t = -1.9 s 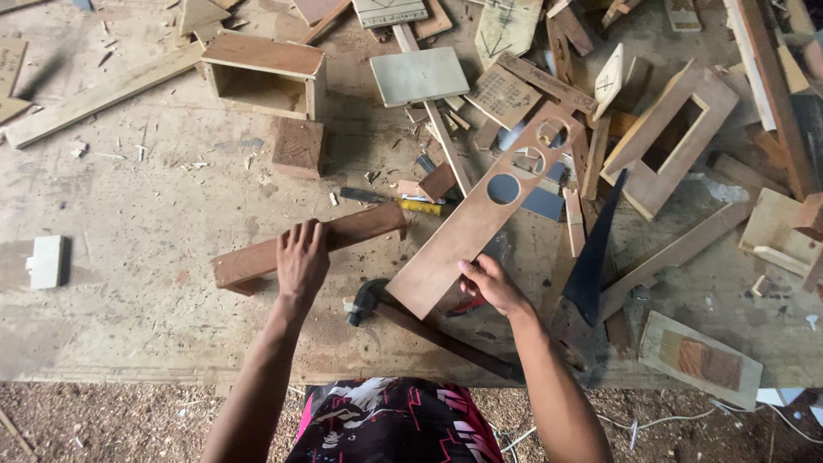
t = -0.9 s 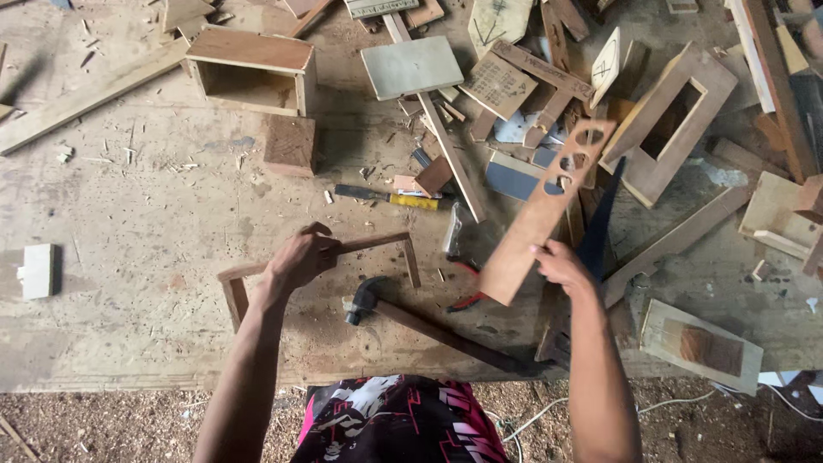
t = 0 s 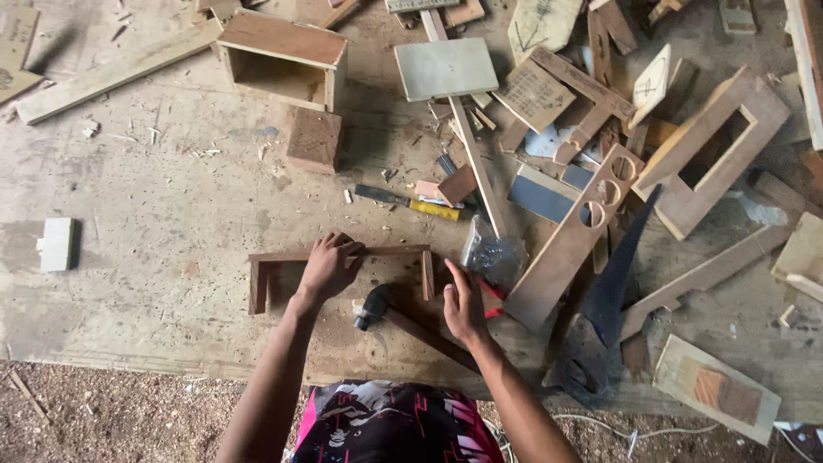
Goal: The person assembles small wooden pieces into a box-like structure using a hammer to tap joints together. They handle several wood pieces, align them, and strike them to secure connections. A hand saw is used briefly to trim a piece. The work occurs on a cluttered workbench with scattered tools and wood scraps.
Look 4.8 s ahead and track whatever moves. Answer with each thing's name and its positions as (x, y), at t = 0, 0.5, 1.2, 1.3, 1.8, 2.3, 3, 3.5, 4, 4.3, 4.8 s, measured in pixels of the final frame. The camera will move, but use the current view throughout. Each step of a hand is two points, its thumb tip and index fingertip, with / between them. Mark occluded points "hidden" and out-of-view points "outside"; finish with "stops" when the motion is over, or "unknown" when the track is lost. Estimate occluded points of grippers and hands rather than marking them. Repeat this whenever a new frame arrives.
U-shaped reddish wooden frame: (341, 260) (341, 258) (356, 254) (358, 254) (360, 250) (360, 255) (363, 256) (365, 259) stops
thick brown wooden block: (314, 139) (314, 139) (314, 139) (314, 139) (314, 139) (314, 139) (314, 139) (314, 139) (314, 139) (314, 139) (315, 187)
left hand: (364, 259)/(363, 245) (368, 265)/(360, 245) (382, 253)/(385, 237) (384, 254)/(384, 239) (390, 256)/(386, 237) (390, 259)/(386, 240) (394, 259)/(389, 240) (395, 262)/(389, 244) (377, 219)/(357, 198) (335, 160)/(260, 133) (341, 215)/(284, 185)
right hand: (447, 282)/(449, 259) (416, 295)/(433, 265) (439, 290)/(452, 273) (440, 289)/(453, 273) (443, 289)/(456, 273) (442, 293)/(456, 276) (447, 295)/(460, 277) stops

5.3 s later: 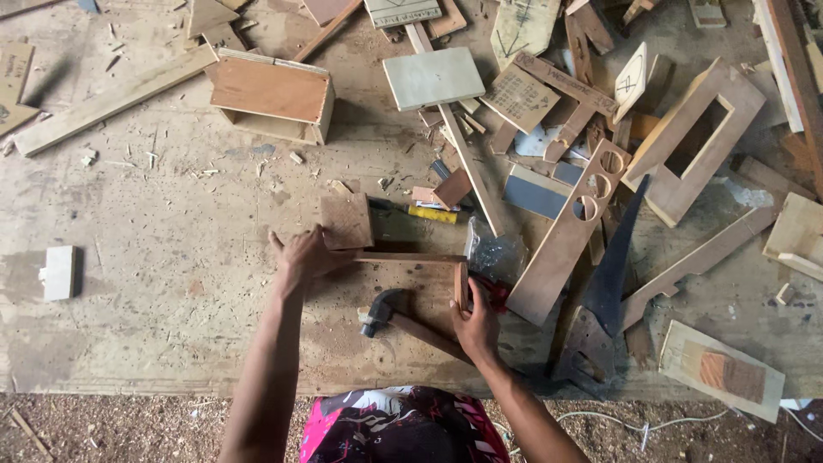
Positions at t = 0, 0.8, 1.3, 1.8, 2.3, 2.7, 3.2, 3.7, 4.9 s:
U-shaped reddish wooden frame: (379, 260) (354, 229) (343, 226) (353, 233) (345, 255) (345, 250) (345, 261) (337, 274) (339, 260)
thick brown wooden block: (346, 220) (346, 220) (346, 220) (346, 220) (346, 220) (346, 220) (346, 220) (334, 302) (363, 300)
left hand: (354, 256)/(317, 230) (278, 186)/(278, 194) (374, 286)/(347, 253) (346, 273)/(354, 201) (341, 293)/(354, 223) (343, 293)/(357, 219) (337, 300)/(368, 254) (337, 272)/(352, 261) (359, 322)/(349, 271)
right hand: (451, 301)/(471, 278) (437, 205)/(444, 213) (412, 220)/(443, 176) (405, 267)/(427, 230) (365, 311)/(377, 272) (359, 306)/(378, 270) (364, 316)/(377, 270) (363, 318)/(369, 270) (357, 288)/(363, 255)

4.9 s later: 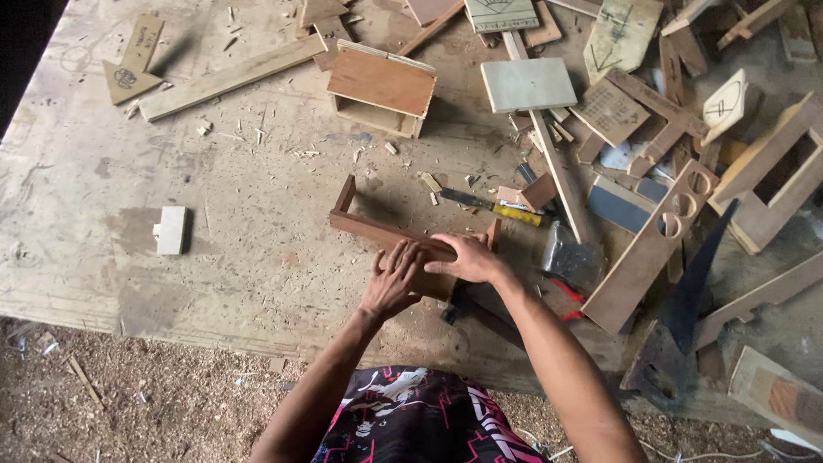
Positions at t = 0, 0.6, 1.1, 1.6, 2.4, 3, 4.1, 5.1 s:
U-shaped reddish wooden frame: (411, 240) (413, 241) (418, 245) (411, 244) (385, 232) stops
thick brown wooden block: (432, 279) (285, 245) (254, 185) (239, 175) stops
arrow-shaped wooden sign with pale blue back: (134, 62) (134, 62) (134, 62) (134, 62) (134, 62) (110, 40) (406, 253) (447, 255)
short pale wooden stick: hidden hidden hidden hidden hidden hidden (432, 247) (478, 266)
left hand: (419, 302)/(419, 252) (322, 251)/(264, 240) (277, 200)/(227, 184) (194, 208)/(173, 195) (106, 87)/(94, 90) (92, 77)/(97, 78) (373, 271)/(384, 268) (417, 263)/(410, 259)
right hand: (431, 267)/(435, 239) (426, 262)/(435, 243) (425, 261)/(439, 250) (412, 265)/(434, 249) (157, 125)/(159, 116) (165, 126)/(173, 128) (444, 248)/(461, 230) (492, 273)/(502, 265)

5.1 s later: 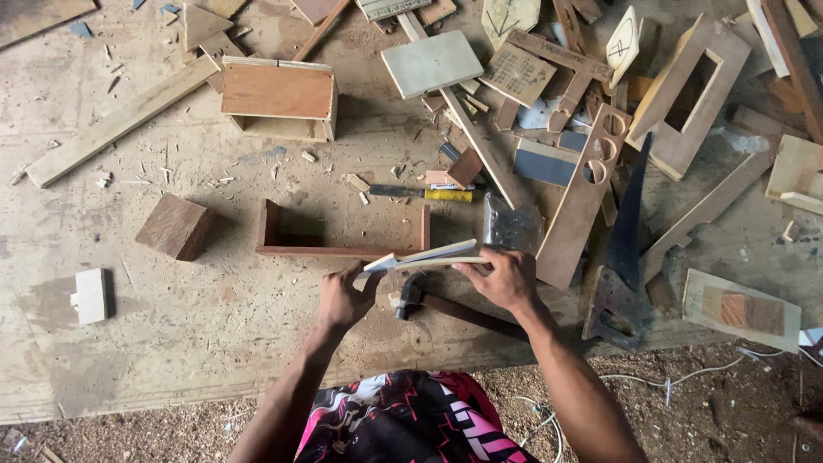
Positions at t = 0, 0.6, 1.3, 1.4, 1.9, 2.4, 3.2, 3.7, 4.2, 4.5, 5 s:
arrow-shaped wooden sign with pale blue back: (411, 257) (396, 222) (379, 234) (373, 235) (378, 243) (373, 242) (373, 244) (377, 248) (377, 252) (377, 254) (377, 245)
short pale wooden stick: (444, 262) (495, 219) hidden hidden hidden hidden hidden hidden hidden hidden hidden
claw hammer with dark wooden handle: (476, 318) (476, 318) (477, 311) (477, 312) (476, 313) (434, 270) (436, 266) (445, 280) (443, 282) (437, 273) (435, 257)
left hand: (382, 273)/(375, 270) (378, 253)/(374, 256) (358, 262)/(357, 259) (352, 259)/(359, 260) (368, 265)/(371, 275) (371, 263)/(377, 277) (372, 264)/(380, 276) (368, 265)/(373, 273) stops
right hand: (459, 266)/(468, 256) (497, 236)/(498, 248) (456, 316)/(457, 291) (457, 318)/(461, 297) (453, 317)/(458, 294) (429, 265)/(436, 261) (429, 264)/(438, 261) (440, 277)/(448, 265) (433, 277)/(439, 267) (430, 271)/(437, 268) (431, 256)/(436, 256)

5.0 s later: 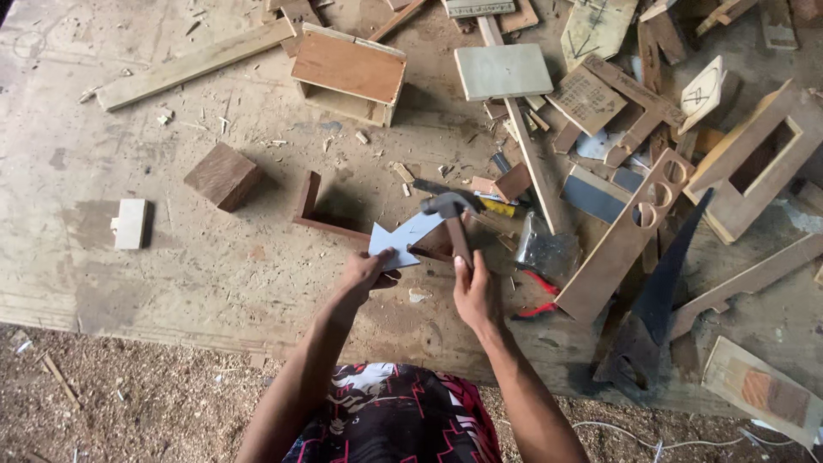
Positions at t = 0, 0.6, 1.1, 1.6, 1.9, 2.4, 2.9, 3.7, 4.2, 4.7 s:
arrow-shaped wooden sign with pale blue back: (404, 238) (407, 236) (397, 232) (398, 233) (401, 232) (397, 234) (403, 229) (397, 288) stops
claw hammer with dark wooden handle: (465, 262) (479, 249) (467, 250) (474, 245) (470, 238) (456, 261) (477, 250) (481, 349) (508, 304) (494, 291)
left hand: (391, 250)/(390, 260) (393, 247)/(392, 260) (395, 246)/(394, 263) (395, 248)/(395, 262) (396, 244)/(396, 259) (395, 241)/(395, 256) (396, 252)/(397, 256) (384, 323)/(358, 271) (383, 310)/(375, 263) (398, 313)/(377, 266)
right hand: (458, 260)/(462, 261) (471, 238)/(480, 236) (453, 241)/(459, 242) (454, 236)/(464, 232) (462, 230)/(467, 227) (443, 253)/(455, 236) (466, 242)/(471, 245) (463, 328)/(465, 319) (488, 310)/(481, 324) (476, 327)/(478, 274)

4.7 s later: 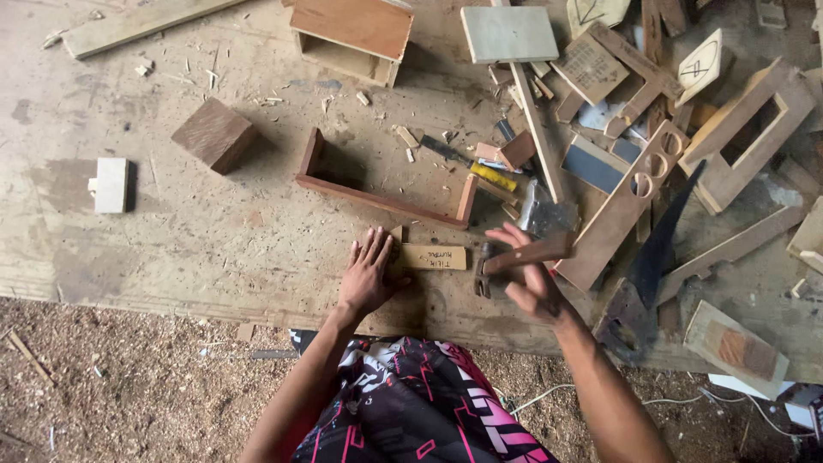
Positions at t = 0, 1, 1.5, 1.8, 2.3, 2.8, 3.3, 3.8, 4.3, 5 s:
arrow-shaped wooden sign with pale blue back: (417, 258) (393, 265) (402, 254) (409, 250) (410, 236) (410, 236) (410, 236) (416, 245) (506, 213) (502, 157)
claw hammer with dark wooden handle: (522, 255) (379, 230) (503, 222) (517, 233) (553, 256) (559, 264) (552, 272) stops
left hand: (407, 283)/(386, 235) (398, 282)/(385, 237) (391, 274)/(371, 233) (391, 273)/(370, 231) (433, 260)/(437, 246) (435, 269)/(431, 257) (397, 274)/(377, 220) (390, 282)/(381, 233) (359, 190)/(353, 183) (358, 190)/(352, 185)
right hand: (507, 289)/(502, 239) (398, 242)/(410, 232) (492, 226)/(488, 222) (501, 240)/(506, 235) (539, 259)/(537, 251) (557, 260)/(551, 257) (562, 280)/(536, 284) (451, 262)/(436, 232) (470, 244)/(488, 229) (468, 208)/(484, 202)

